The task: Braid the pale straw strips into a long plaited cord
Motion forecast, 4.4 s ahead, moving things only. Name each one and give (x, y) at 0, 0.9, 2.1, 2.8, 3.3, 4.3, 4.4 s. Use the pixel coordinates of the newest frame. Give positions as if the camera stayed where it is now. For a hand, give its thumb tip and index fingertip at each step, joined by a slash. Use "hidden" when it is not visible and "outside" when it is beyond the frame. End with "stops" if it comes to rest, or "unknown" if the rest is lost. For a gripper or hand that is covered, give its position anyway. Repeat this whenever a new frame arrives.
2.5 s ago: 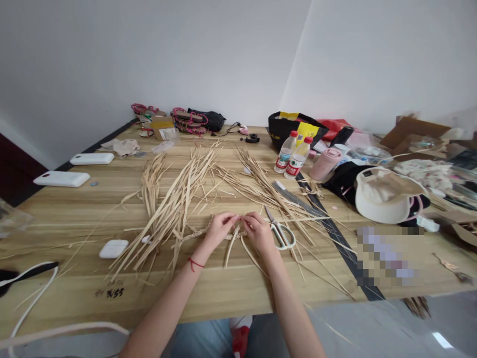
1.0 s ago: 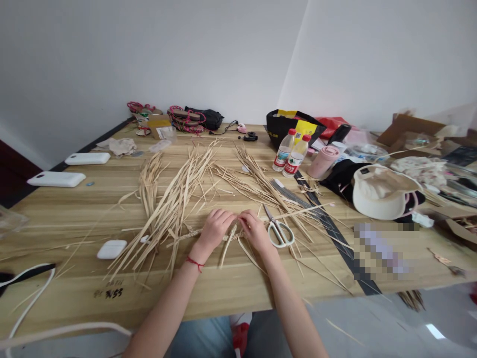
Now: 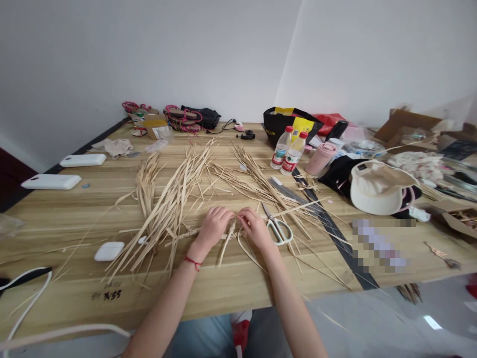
right hand: (240, 219)/(235, 218) (250, 212)/(246, 210) (255, 210)/(251, 207) (255, 211)/(255, 202) (255, 214)/(252, 207) (236, 218)/(235, 215) (237, 218)/(236, 216)

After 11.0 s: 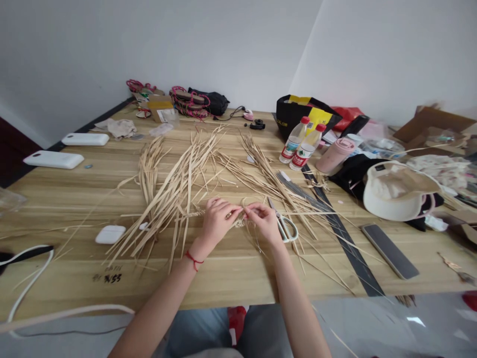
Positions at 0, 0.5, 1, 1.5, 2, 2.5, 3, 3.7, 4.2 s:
pale plaited straw cord with loose working strips: (233, 221) (229, 210) (224, 206) (224, 203) (223, 204) (225, 201) (227, 199) (227, 204) (230, 217)
left hand: (241, 211)/(242, 214) (239, 210)/(237, 216) (234, 207)/(233, 213) (234, 206)/(234, 210) (235, 210)/(237, 211) (245, 215)/(246, 204) (243, 212)/(247, 203) (237, 205)/(238, 203) (236, 206)/(236, 208)
right hand: (246, 211)/(246, 210) (243, 211)/(243, 209) (239, 211)/(238, 207) (237, 211)/(236, 205) (239, 213)/(234, 206) (243, 211)/(240, 203) (244, 210)/(241, 200) (245, 209)/(248, 200) (244, 210)/(248, 202)

